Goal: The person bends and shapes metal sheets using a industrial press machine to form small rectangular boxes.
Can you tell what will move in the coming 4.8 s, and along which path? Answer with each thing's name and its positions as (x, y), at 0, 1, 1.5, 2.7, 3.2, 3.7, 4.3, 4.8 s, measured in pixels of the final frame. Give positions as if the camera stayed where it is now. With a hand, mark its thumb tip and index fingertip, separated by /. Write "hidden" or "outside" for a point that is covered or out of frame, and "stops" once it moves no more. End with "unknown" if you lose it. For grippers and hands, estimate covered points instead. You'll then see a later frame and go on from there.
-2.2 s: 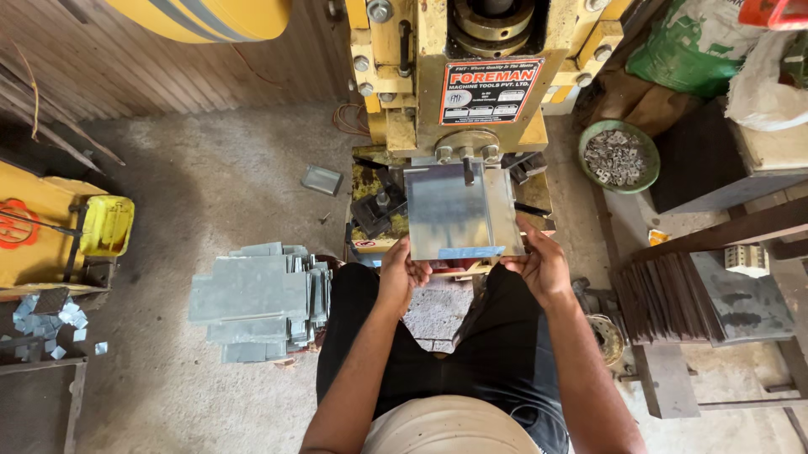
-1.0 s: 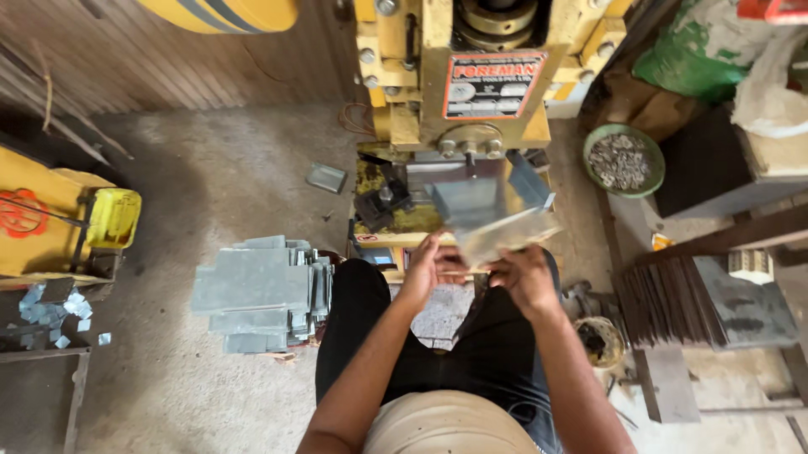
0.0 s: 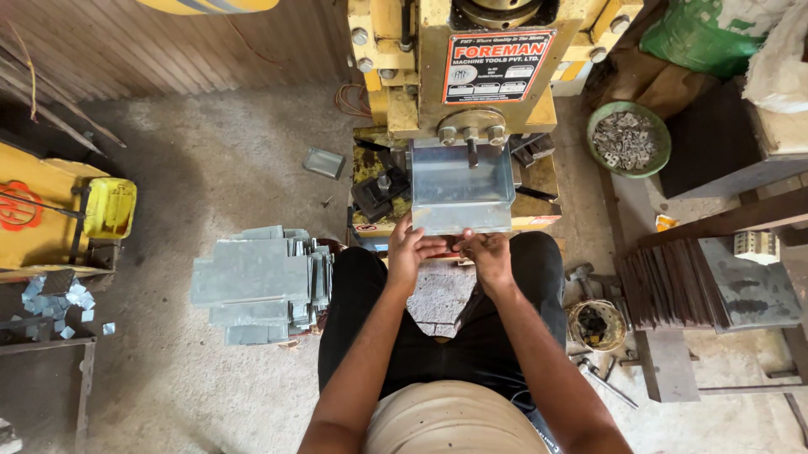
galvanized sheet metal box blank: (462, 190) (475, 178) (478, 267) (463, 175) (470, 162) (467, 206) (500, 268) (604, 256)
left hand: (419, 228)/(416, 212) (462, 190)/(472, 192) (429, 245)/(454, 251) (432, 206)/(412, 180) (435, 202)/(411, 184) (440, 260)/(419, 223) (447, 313)/(449, 284) (377, 289)/(375, 276)
right hand: (466, 231)/(463, 235) (501, 231)/(493, 231) (527, 239)/(497, 230) (480, 205)/(510, 168) (484, 205)/(523, 167) (517, 212)/(525, 201) (556, 287)/(552, 275) (632, 302)/(606, 282)

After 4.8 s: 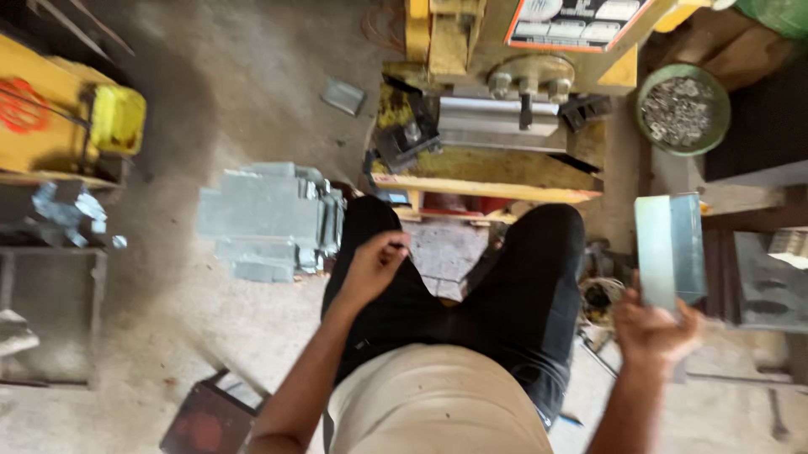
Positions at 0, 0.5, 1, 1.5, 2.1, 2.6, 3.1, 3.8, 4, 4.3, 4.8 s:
galvanized sheet metal box blank: (669, 250) (666, 299) (615, 404) (627, 375) (612, 417) hidden hidden (346, 292) (338, 290) (325, 254) (324, 252)
left hand: (407, 251)/(407, 237) (357, 222)/(332, 201) (346, 233)/(328, 202) (351, 234)/(332, 207) (345, 244)/(324, 221) (298, 214)/(248, 234) (377, 235)/(379, 217) (326, 306)/(316, 281) (316, 298)/(304, 271) (300, 264)/(284, 240) (300, 247)/(282, 218)
right hand: (692, 307)/(664, 279) (676, 317)/(632, 307) (606, 374)/(581, 385) (614, 373)/(597, 383) (597, 383)/(588, 396) unknown

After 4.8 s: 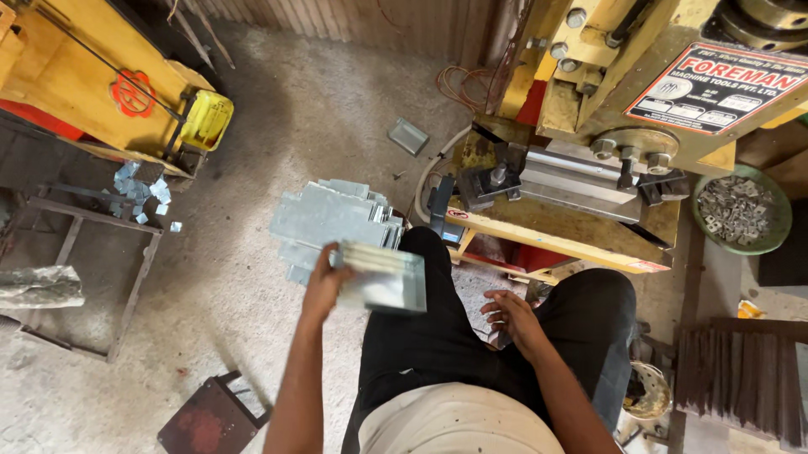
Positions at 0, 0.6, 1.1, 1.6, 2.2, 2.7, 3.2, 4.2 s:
galvanized sheet metal box blank: (381, 277) (387, 94) stops
galvanized sheet metal box blank: (328, 219) (328, 219) (328, 219) (328, 219) (321, 256) (318, 275) (343, 240) (575, 274)
left hand: (349, 269)/(337, 238) (358, 207)/(347, 194) (385, 250)/(370, 222) (389, 255)/(375, 242) (371, 256)/(353, 246) (323, 272)/(274, 292) (321, 243)/(267, 253) (504, 281)/(518, 271)
right hand: (497, 299)/(486, 299) (508, 297)/(495, 298) (509, 298)/(498, 298) (511, 297)/(499, 299) (512, 298)/(500, 299) (507, 298)/(496, 300) (507, 296)/(495, 298) (627, 320)/(606, 295)

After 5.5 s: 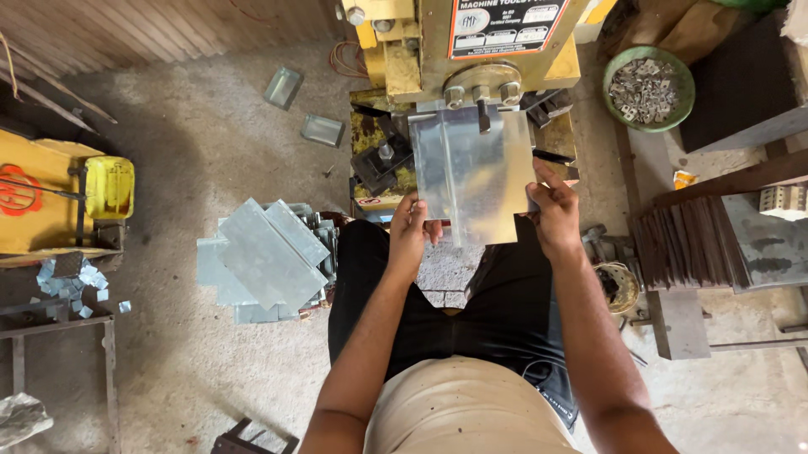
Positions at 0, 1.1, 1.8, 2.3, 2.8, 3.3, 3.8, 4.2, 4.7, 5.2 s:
galvanized sheet metal box blank: (473, 174) (482, 172) (486, 183) (471, 168) (469, 162) (486, 134) (491, 162) (472, 153) (468, 151) (477, 133)
left hand: (421, 200)/(432, 199) (394, 198)/(438, 184) (449, 190)/(451, 193) (427, 218)/(423, 199) (403, 202)/(423, 189) (384, 198)/(424, 186) (437, 207)/(445, 193) (432, 199)/(419, 171) (437, 225)/(441, 208) (473, 149)/(483, 156)
right hand: (529, 188)/(529, 164) (556, 156)/(526, 164) (566, 208)/(566, 190) (531, 197)/(534, 173) (536, 181)/(532, 166) (563, 161)/(538, 154) (512, 206)/(510, 189) (478, 200)/(471, 204) (476, 195)/(471, 197) (530, 192)/(501, 198)

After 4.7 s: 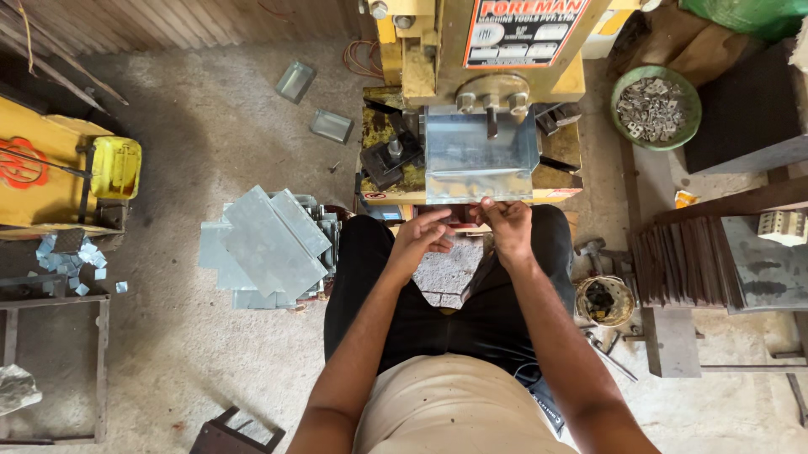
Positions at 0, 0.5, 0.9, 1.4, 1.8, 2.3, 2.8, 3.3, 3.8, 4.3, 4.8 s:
galvanized sheet metal box blank: (480, 155) (492, 141) (486, 223) (490, 156) (484, 138) (492, 139) (477, 169) (414, 235) (249, 218) (276, 159) (276, 159)
left hand: (445, 225)/(449, 209) (486, 153)/(494, 161) (430, 209)/(449, 216) (454, 194)/(441, 178) (443, 177)/(434, 158) (446, 171)/(425, 149) (445, 207)/(429, 181) (404, 252)/(383, 221) (263, 244)/(285, 236) (323, 277)/(308, 238) (239, 256)/(237, 254)
right hand: (485, 198)/(479, 201) (537, 201)/(508, 204) (542, 192)/(508, 162) (499, 190)/(537, 165) (506, 174)/(533, 145) (509, 170)/(538, 144) (524, 191)/(541, 169) (485, 246)/(495, 218) (418, 282)/(407, 267) (444, 249)/(433, 244) (464, 247)/(452, 242)

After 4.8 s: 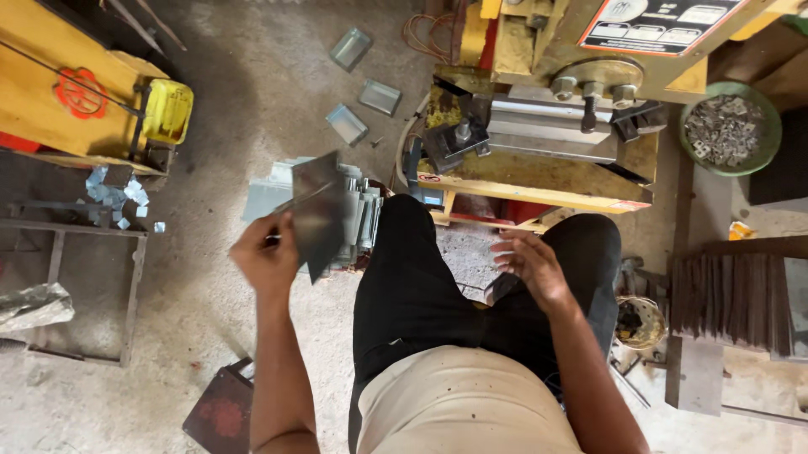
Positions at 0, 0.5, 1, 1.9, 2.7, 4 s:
galvanized sheet metal box blank: (316, 214) (431, 230) (526, 191) (545, 187) (555, 180) (543, 181)
left hand: (293, 220)/(291, 218) (346, 213)/(345, 212) (493, 253)/(493, 242) (480, 204)/(486, 188) (458, 194)/(500, 201) (481, 213)/(481, 191)
right hand: (520, 247)/(506, 240) (491, 303)/(480, 290) (583, 250)/(571, 242) (599, 229)/(617, 205) (654, 202)/(612, 191) (600, 238)/(617, 205)

